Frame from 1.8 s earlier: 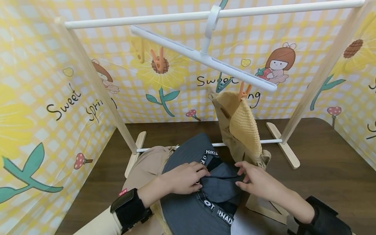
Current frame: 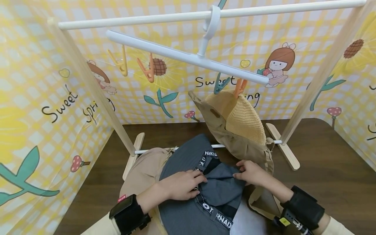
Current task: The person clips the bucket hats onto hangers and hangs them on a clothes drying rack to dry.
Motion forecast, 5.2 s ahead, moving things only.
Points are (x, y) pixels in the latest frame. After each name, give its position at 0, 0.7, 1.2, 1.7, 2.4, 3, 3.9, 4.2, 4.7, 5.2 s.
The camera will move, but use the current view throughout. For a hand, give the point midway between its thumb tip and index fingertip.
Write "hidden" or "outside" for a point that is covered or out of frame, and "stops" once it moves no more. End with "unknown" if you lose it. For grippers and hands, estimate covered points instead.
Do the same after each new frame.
dark gray bucket hat with lettered band: (203, 187) (203, 187) (203, 184) (208, 180) (212, 171) (217, 162) (222, 151) (223, 151) (228, 152) (230, 155)
left hand: (198, 185) (196, 183) (192, 179) (190, 176) (185, 174) (184, 173) (184, 173) (184, 173) (186, 171) (187, 169)
right hand: (229, 170) (225, 167) (222, 160) (219, 152) (214, 135) (211, 125) (208, 115) (209, 116) (212, 116) (215, 118)

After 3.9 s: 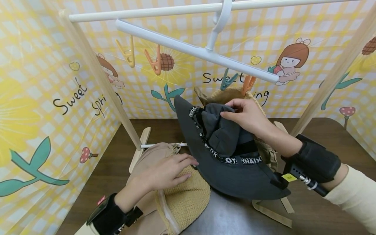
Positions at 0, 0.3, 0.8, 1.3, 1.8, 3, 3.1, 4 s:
dark gray bucket hat with lettered band: (228, 149) (229, 149) (235, 150) (236, 153) (236, 147) (236, 139) (236, 139) (241, 140)
left hand: (189, 169) (189, 169) (191, 167) (192, 165) (192, 163) (205, 120) (206, 115) (213, 99)
right hand: (215, 112) (216, 113) (219, 113) (222, 116) (220, 110) (217, 101) (217, 101) (224, 102)

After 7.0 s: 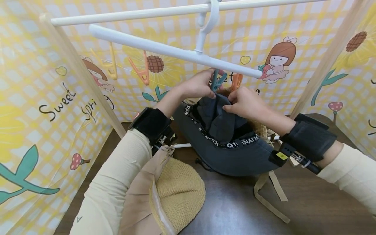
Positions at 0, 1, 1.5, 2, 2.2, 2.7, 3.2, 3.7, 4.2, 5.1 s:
left hand: (214, 85) (217, 73) stops
right hand: (222, 109) (220, 104) (220, 105) (219, 105) (218, 105) (217, 106) (217, 106) (218, 105) (218, 103) (219, 101)

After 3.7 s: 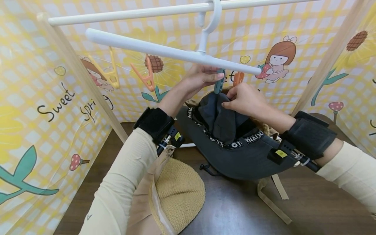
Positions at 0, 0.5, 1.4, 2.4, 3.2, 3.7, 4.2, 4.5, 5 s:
dark gray bucket hat with lettered band: (230, 135) (231, 134) (231, 132) (229, 132) (228, 130) (227, 129) stops
left hand: (217, 71) (216, 71) (216, 71) (216, 73) (213, 73) (209, 75) (197, 78) (193, 79) (189, 82)
right hand: (217, 105) (218, 103) (219, 101) (218, 101) (216, 98) (219, 97) (222, 96) (223, 97) (224, 99)

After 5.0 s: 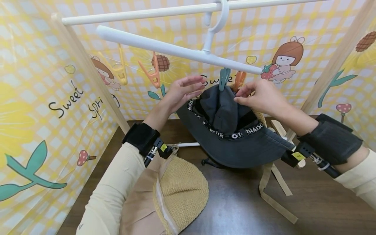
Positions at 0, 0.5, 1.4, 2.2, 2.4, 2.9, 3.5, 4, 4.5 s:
left hand: (195, 81) (189, 88) (189, 103) (186, 115) (186, 117) (186, 121) (184, 124) (185, 128) (184, 130)
right hand: (230, 99) (229, 102) (227, 109) (222, 119) (221, 122) (218, 125) (216, 130) (215, 134) (212, 134)

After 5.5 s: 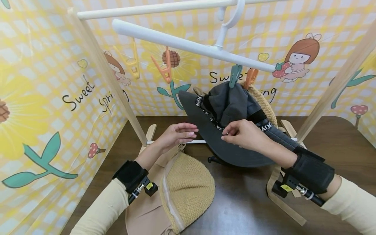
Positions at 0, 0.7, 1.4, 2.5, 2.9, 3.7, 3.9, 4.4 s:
left hand: (188, 131) (187, 133) (186, 136) (188, 144) (188, 146) (194, 156) (195, 159) (195, 165)
right hand: (217, 137) (217, 140) (218, 143) (215, 151) (213, 153) (211, 158) (211, 159) (211, 161)

